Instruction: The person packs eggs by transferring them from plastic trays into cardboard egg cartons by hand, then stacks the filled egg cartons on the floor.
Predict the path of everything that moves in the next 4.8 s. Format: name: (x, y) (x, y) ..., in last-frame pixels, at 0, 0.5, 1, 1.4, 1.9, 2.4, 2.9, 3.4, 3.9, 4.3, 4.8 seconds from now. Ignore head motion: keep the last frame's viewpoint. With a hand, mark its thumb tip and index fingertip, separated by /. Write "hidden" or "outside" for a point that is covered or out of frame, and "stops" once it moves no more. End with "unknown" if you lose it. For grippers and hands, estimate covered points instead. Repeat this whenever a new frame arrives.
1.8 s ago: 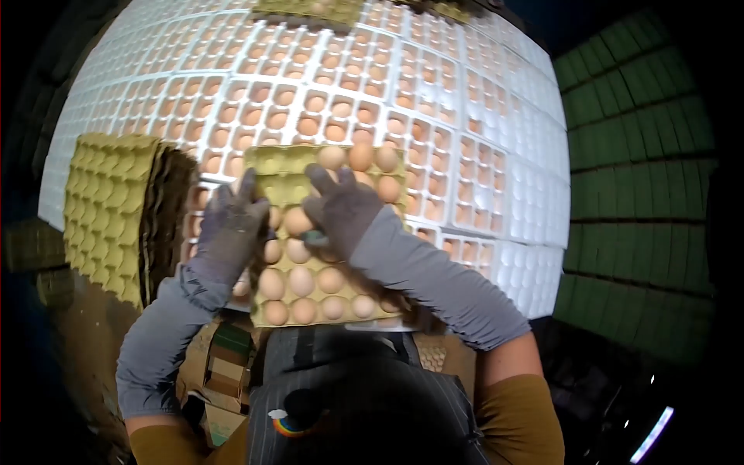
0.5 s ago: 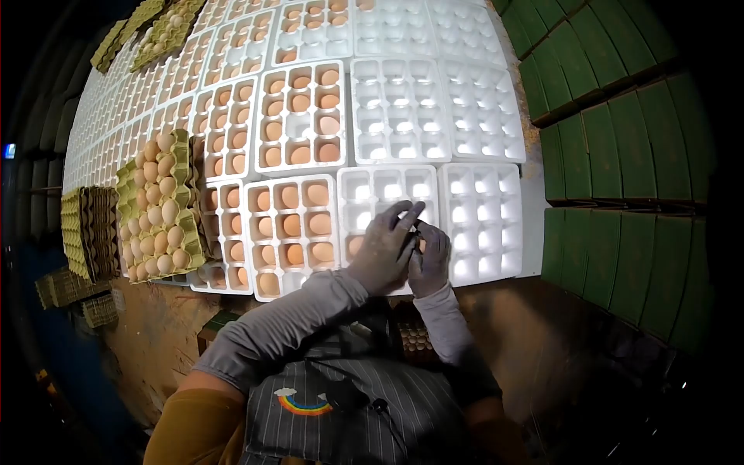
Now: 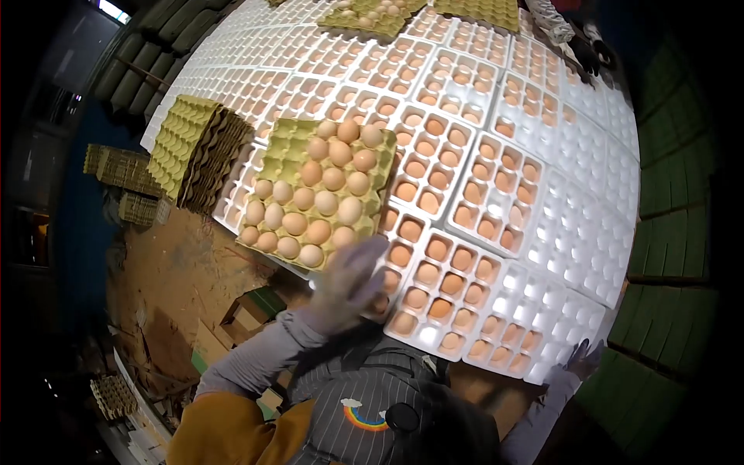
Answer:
handful of brown eggs: (331, 137) (313, 131) (306, 138) (328, 136) (343, 108) (374, 87) (454, 82) (512, 109) (535, 115) hidden hidden
handful of brown eggs: (363, 142) (339, 119) (337, 122) (355, 133) (400, 146) (457, 116) (495, 97) (544, 115) (549, 125) hidden hidden
left hand: (383, 276)/(386, 243) (324, 130)/(331, 114) (315, 152)/(316, 132) (330, 160)/(337, 139) (333, 70)/(363, 116) (379, 61)/(384, 89) (461, 92)/(459, 78) (521, 112)/(517, 99) (535, 144)/(530, 120) (311, 205)/(311, 186) (247, 146)/(259, 141)
right hand: (585, 338)/(599, 338) (365, 141)/(364, 115) (340, 141)/(359, 124) (364, 153)/(368, 132) (380, 165)/(389, 154) (365, 155)/(370, 143) (481, 106)/(493, 100) (533, 112)/(543, 106) (564, 141)/(565, 126) (388, 201)/(386, 179) (338, 147)/(339, 145)

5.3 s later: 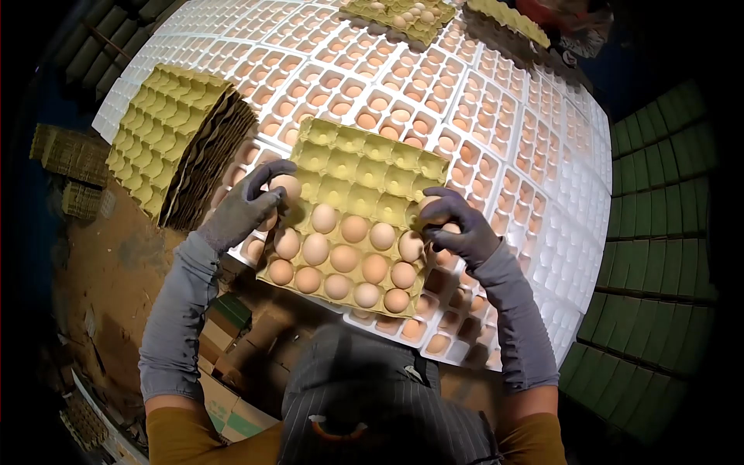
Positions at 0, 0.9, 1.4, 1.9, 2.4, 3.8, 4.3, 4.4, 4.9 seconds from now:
handful of brown eggs: (279, 198) (384, 269) (528, 315) (548, 305) hidden hidden hidden hidden hidden
handful of brown eggs: (438, 216) (440, 245) (553, 347) (560, 312) hidden hidden hidden hidden hidden
handful of brown eggs: hidden hidden hidden hidden hidden (304, 229) (359, 273) (410, 283) (553, 360)
handful of brown eggs: hidden hidden hidden hidden hidden (382, 251) (457, 286) (485, 305) (562, 376)
left hand: (292, 199)/(296, 182) (382, 250)/(400, 254) (524, 334)/(533, 316) (559, 303)/(567, 284) (458, 309)/(471, 288) (302, 249)/(315, 219) (323, 237)/(374, 260) (400, 254)/(428, 275) (548, 374)/(558, 360)
right hand: (428, 241)/(423, 208) (431, 267)/(440, 247) (540, 353)/(553, 343) (557, 309)/(565, 297) (503, 312)/(509, 301) (379, 273)/(380, 252) (480, 276)/(443, 270) (512, 301)/(478, 297) (551, 379)/(562, 372)

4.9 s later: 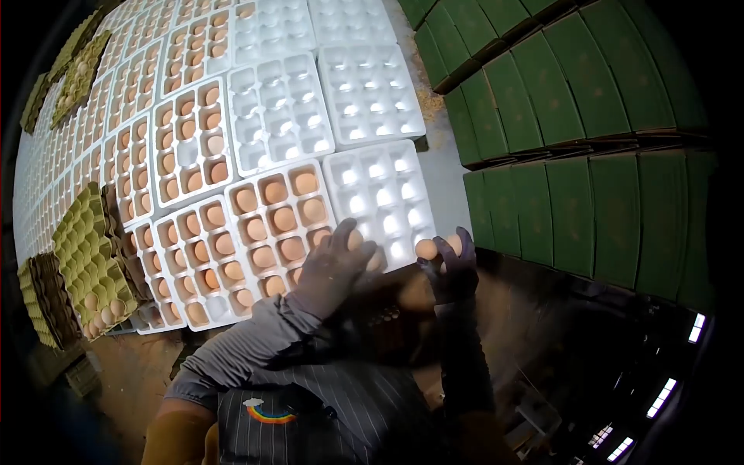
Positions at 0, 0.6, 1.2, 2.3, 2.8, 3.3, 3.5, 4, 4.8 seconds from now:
handful of brown eggs: (358, 249) (392, 225) hidden hidden hidden hidden hidden hidden hidden
handful of brown eggs: (438, 249) (418, 216) hidden hidden hidden hidden hidden hidden hidden
handful of brown eggs: hidden hidden (74, 340) (57, 347) (62, 331) (231, 219) (339, 193) hidden hidden
handful of brown eggs: hidden hidden (81, 322) (81, 318) (89, 307) (323, 245) (424, 189) (405, 145) hidden
left hand: (367, 274)/(369, 244) (407, 222)/(411, 194) (117, 324)/(98, 308) (78, 345)/(73, 333) (58, 314)/(87, 305) (258, 246)/(256, 211) (346, 210)/(356, 187) (395, 152)/(394, 119) (78, 308)/(69, 298)
right hand: (418, 264)/(432, 243) (419, 214)/(421, 190) (217, 260)/(205, 237) (90, 313)/(83, 293) (94, 302)/(102, 284) (322, 251)/(330, 229) (408, 204)/(421, 185) (406, 154)/(407, 129) (117, 304)/(104, 264)

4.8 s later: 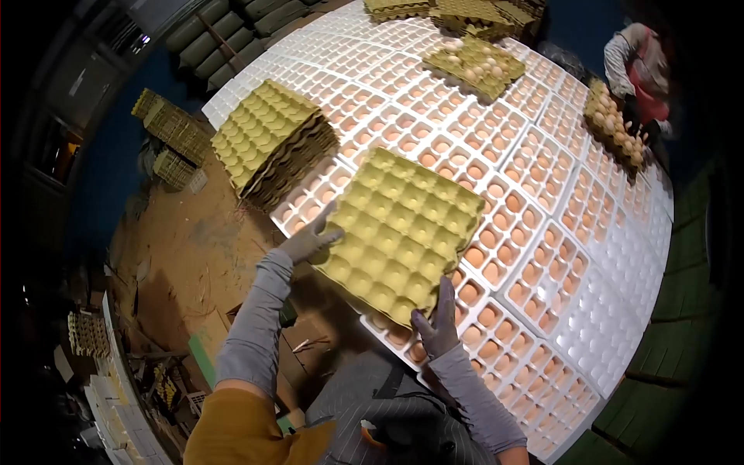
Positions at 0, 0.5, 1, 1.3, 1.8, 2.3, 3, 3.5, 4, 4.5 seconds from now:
yellow-green cardboard egg tray: (398, 235) (243, 118) (263, 130) stops
handful of brown eggs: hidden (348, 176) (354, 159) (354, 148) (343, 175) (346, 191) (526, 305) (587, 318) (586, 335) hidden
handful of brown eggs: hidden hidden (384, 178) (399, 169) (380, 179) (392, 197) (532, 368) (591, 352) (595, 340) hidden
left hand: (338, 232)/(326, 201) (223, 162)/(205, 161) (349, 172)/(357, 158) (355, 147)/(364, 148) (341, 178)/(355, 169) (345, 200)/(348, 197) (533, 303)/(533, 295) (582, 332)/(593, 322) (600, 333)/(606, 320) (407, 197)/(417, 182)
right hand: (418, 313)/(445, 277) (412, 277)/(442, 243) (382, 187)/(387, 170) (395, 158)/(394, 157) (370, 180)/(368, 172) (369, 217)/(382, 201) (528, 371)/(536, 353) (583, 358)/(589, 346) (598, 335)/(608, 322) (471, 239)/(478, 221)

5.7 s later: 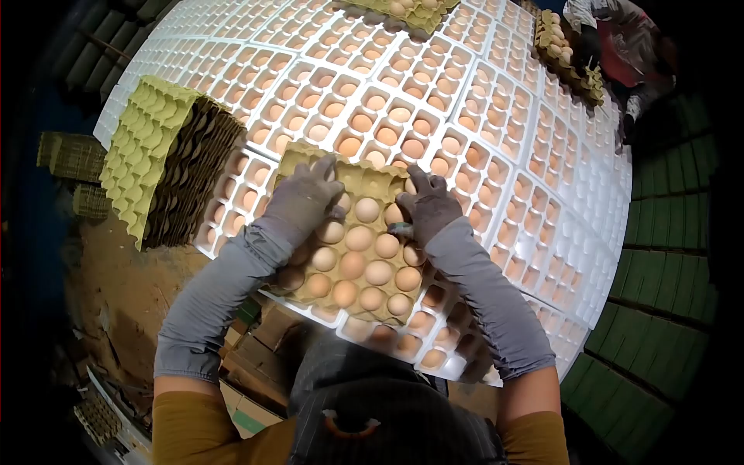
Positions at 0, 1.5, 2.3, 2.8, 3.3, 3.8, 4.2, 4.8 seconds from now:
handful of brown eggs: (332, 195) (578, 241) hidden hidden hidden hidden hidden hidden
handful of brown eggs: (403, 203) (594, 254) hidden hidden hidden hidden hidden hidden
handful of brown eggs: hidden hidden hidden (315, 215) (354, 217) (351, 222) (420, 250) (555, 286)
handful of brown eggs: hidden hidden (421, 227) (418, 246) (427, 241) (452, 257) (515, 314) (604, 322)
left hand: (335, 206)/(334, 193) (587, 223)/(596, 210) (375, 214)/(388, 188) (328, 245)/(331, 213) (352, 235)/(360, 222) (356, 233)/(359, 222) (463, 255)/(458, 270) (590, 315)/(595, 305)
right hand: (399, 229)/(406, 201) (590, 247)/(597, 235) (429, 235)/(431, 213) (411, 258)/(426, 243) (412, 250)/(411, 229) (455, 257)/(444, 236) (511, 325)/(517, 296) (601, 325)/(608, 320)

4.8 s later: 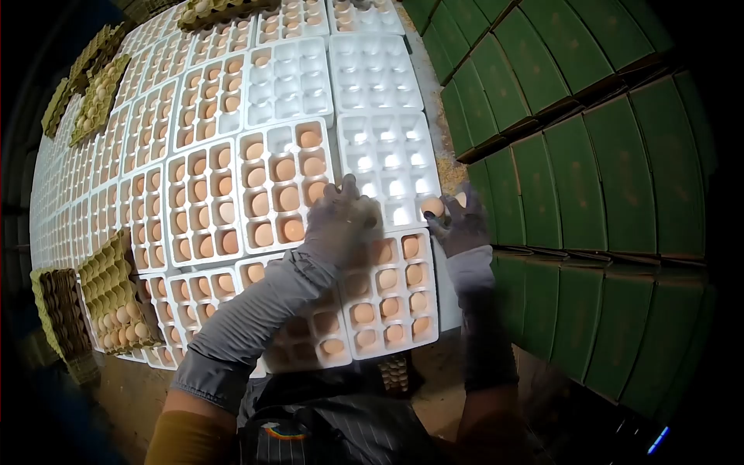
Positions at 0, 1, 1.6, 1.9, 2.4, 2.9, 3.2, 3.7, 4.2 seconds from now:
handful of brown eggs: (349, 207) (374, 198) hidden hidden hidden hidden hidden hidden hidden
handful of brown eggs: (443, 206) (413, 194) hidden hidden hidden hidden hidden hidden hidden
handful of brown eggs: hidden hidden (69, 353) (69, 353) (75, 348) (87, 338) (71, 343) (84, 327) (84, 328)
handful of brown eggs: hidden hidden (92, 329) (92, 329) (93, 324) (83, 330) (89, 324) (91, 321) (76, 328)
left hand: (366, 222)/(367, 203) (254, 329)/(249, 299) (95, 347)/(96, 341) (105, 344)/(95, 330) (88, 330)/(98, 324) (113, 334)/(104, 319) (94, 333)/(86, 318) (110, 327)/(107, 315) (110, 329)/(106, 317)
right hand: (431, 215)/(441, 199) (428, 165)/(431, 151) (137, 306)/(140, 278) (136, 302)/(119, 290) (127, 323)/(117, 297) (118, 329)/(103, 311) (123, 314)/(112, 300) (119, 317)/(118, 301) (102, 322)/(106, 304)

